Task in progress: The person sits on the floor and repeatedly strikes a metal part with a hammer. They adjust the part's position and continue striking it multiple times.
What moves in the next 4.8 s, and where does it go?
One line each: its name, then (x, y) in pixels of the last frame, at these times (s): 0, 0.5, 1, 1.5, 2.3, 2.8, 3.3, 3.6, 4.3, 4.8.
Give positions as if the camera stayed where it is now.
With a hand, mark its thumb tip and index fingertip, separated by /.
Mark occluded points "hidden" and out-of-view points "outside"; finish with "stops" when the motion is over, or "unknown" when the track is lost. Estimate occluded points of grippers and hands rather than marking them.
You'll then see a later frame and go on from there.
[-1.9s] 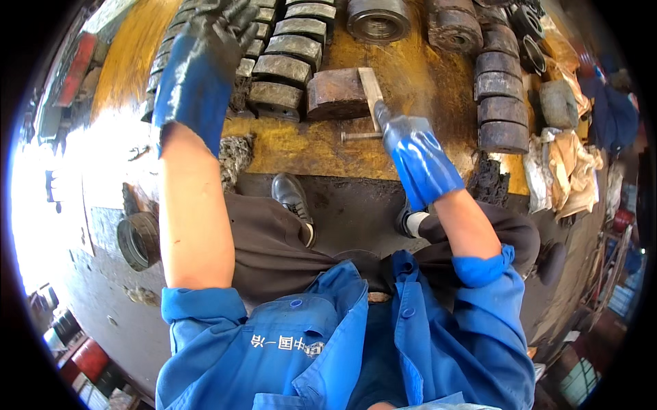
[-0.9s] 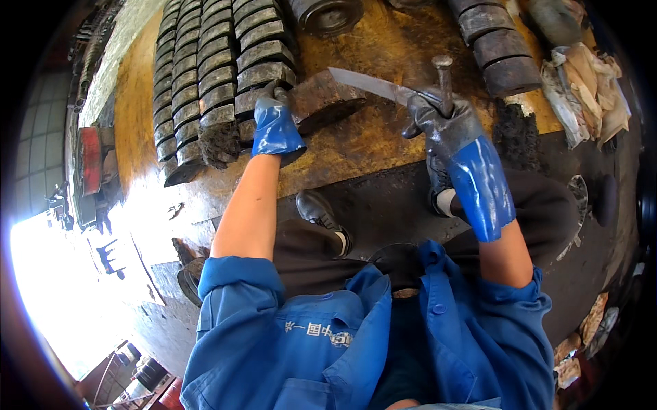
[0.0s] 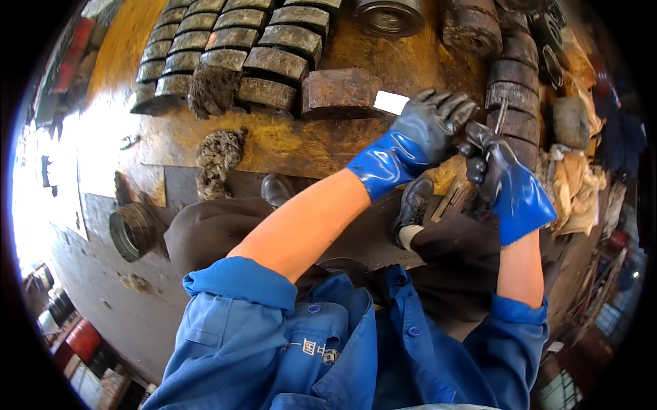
flat steel scraper with bolt handle: (402, 107) (449, 117) (434, 113) (453, 105) (409, 99) (427, 95) (420, 88) (402, 80) (426, 85) (417, 91)
left hand: (463, 141)/(473, 101) (436, 101)/(438, 94) (418, 102)/(415, 103) (438, 87)/(437, 86) (402, 89)/(406, 84) (414, 85)/(414, 86) (412, 75)/(413, 71) (396, 72)/(398, 70) (427, 80)/(428, 76) (404, 84)/(407, 79)
right hand: (472, 127)/(462, 129) (466, 118)/(459, 122) (461, 113)/(456, 119) (466, 103)/(455, 109) (425, 98)/(421, 107) (456, 95)/(453, 104) (431, 90)/(428, 102) (419, 80)/(419, 93) (449, 83)/(439, 89) (442, 88)/(437, 92)

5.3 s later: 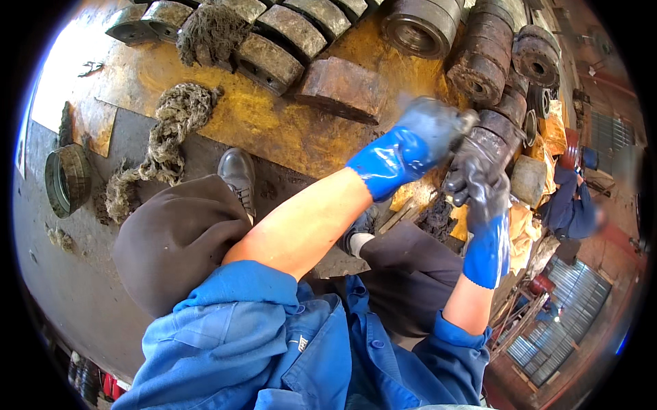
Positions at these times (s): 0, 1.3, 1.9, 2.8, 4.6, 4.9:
flat steel scraper with bolt handle: (460, 147) (393, 170) (395, 160) (401, 126) (366, 113) (369, 103)
left hand: (452, 140)/(468, 120) (405, 181)/(413, 164) (401, 161)/(405, 146) (400, 125)/(414, 117) (331, 65)/(347, 52) (338, 67)/(347, 53)
right hand: (469, 161)/(460, 156) (396, 193)/(394, 186) (395, 169)/(387, 165) (410, 159)/(403, 136) (370, 135)/(363, 120) (374, 122)/(359, 114)

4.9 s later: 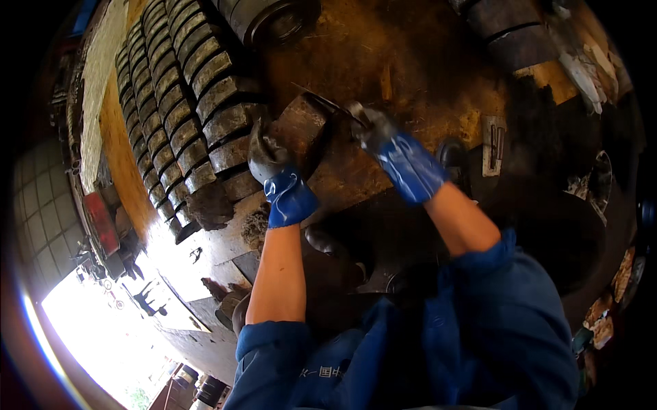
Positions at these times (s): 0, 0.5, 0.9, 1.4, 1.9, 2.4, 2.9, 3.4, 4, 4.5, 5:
flat steel scraper with bolt handle: (335, 107) (401, 99) (407, 119) (408, 120) (412, 111) (402, 117) (371, 153) (360, 141) (354, 151) (373, 156) (379, 119)
rusty steel roller: (300, 129) (303, 140) (316, 142) (320, 143) (317, 150) (314, 140) (307, 132) (300, 133) (295, 132) (306, 128) (314, 128)
left hand: (269, 138)/(261, 122) (274, 128)/(264, 113) (306, 171)/(295, 146) (297, 161)/(298, 125) (284, 156)/(318, 119) (299, 156)/(285, 111) (304, 142)/(283, 107) (304, 140)/(285, 108) (292, 151)/(275, 122) (302, 143)/(281, 111) (311, 147)/(288, 108)
right hand: (355, 114)/(343, 119) (407, 132)/(407, 127) (416, 155)/(414, 144) (424, 165)/(420, 152) (416, 144)/(414, 142) (415, 143)/(412, 137) (396, 179)/(391, 166) (399, 181)/(390, 168) (381, 176)/(378, 166) (393, 166)/(376, 155) (389, 143)/(379, 127)

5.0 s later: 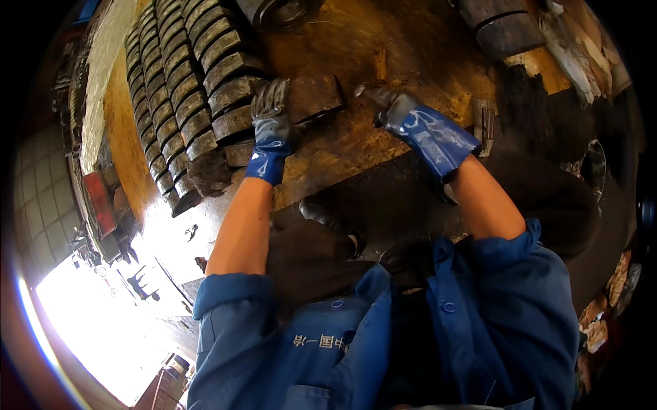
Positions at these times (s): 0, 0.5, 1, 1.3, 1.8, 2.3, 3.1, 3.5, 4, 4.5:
flat steel scraper with bolt handle: (368, 92) (330, 129) (307, 53) (272, 74) (304, 61) (285, 73) (274, 78) (290, 70) (302, 135) (286, 121)
rusty steel roller: (308, 100) (290, 113) (290, 113) (290, 113) (290, 113) (290, 113) (297, 110) (301, 105) stops
left hand: (305, 120)/(285, 82) (256, 155)/(231, 118) (253, 152)/(224, 154) (264, 146)/(280, 153) (270, 126)/(284, 134) (256, 140)/(274, 139) (300, 120)/(279, 85) (292, 122)/(268, 92) (288, 119)/(273, 84) (293, 120)/(276, 85)
right hand: (376, 113)/(367, 100) (375, 161)/(361, 142) (345, 74)/(330, 68) (295, 82)/(285, 68) (328, 82)/(320, 65) (308, 88)/(294, 75) (295, 92)/(284, 79) (334, 81)/(305, 65) (316, 153)/(347, 148) (295, 130)/(333, 135)

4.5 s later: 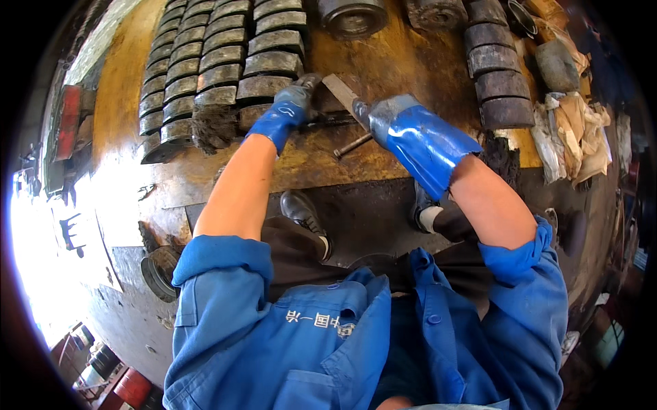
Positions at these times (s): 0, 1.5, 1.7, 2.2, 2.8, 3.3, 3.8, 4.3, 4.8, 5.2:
flat steel scraper with bolt handle: (349, 101) (371, 125) (376, 116) (388, 116) (399, 134) (364, 149) (503, 111) (496, 200) (483, 188) (476, 181)
rusty steel roller: (335, 100) (351, 100) stops
left hand: (317, 112)/(318, 76) (324, 83)/(325, 73) stops
right hand: (359, 110)/(376, 131) (394, 145)/(387, 139) (398, 130)/(393, 125) (398, 128)/(395, 129) (408, 137)/(407, 147) (385, 159)/(384, 160) (505, 122)/(507, 117) (504, 204)/(498, 207) (459, 241)/(455, 241) (460, 243)/(452, 239)

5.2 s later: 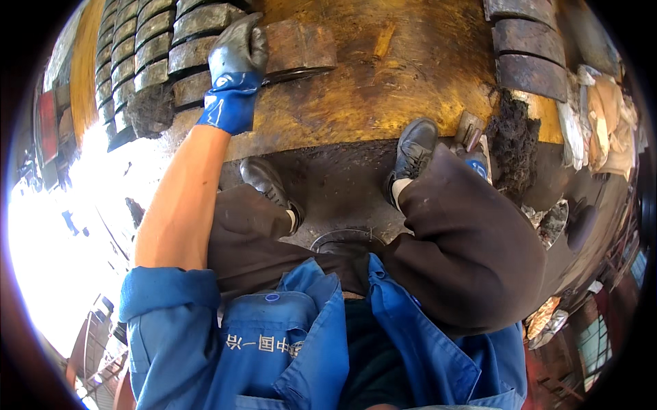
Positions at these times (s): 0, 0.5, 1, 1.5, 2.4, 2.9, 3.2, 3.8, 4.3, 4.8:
rectangular hand trowel: (469, 134) (532, 113) (409, 142) (382, 147) (370, 116) (363, 98) (321, 181) (361, 193) (369, 175) (382, 170)
right hand: (442, 241)/(434, 231) (478, 227)/(466, 210) (410, 146)/(400, 140) (387, 141)/(399, 133) (250, 137)/(254, 129) (356, 106)/(363, 107) (328, 176)/(330, 170) (366, 185)/(362, 180) (370, 166)/(367, 158) (388, 161)/(383, 155)

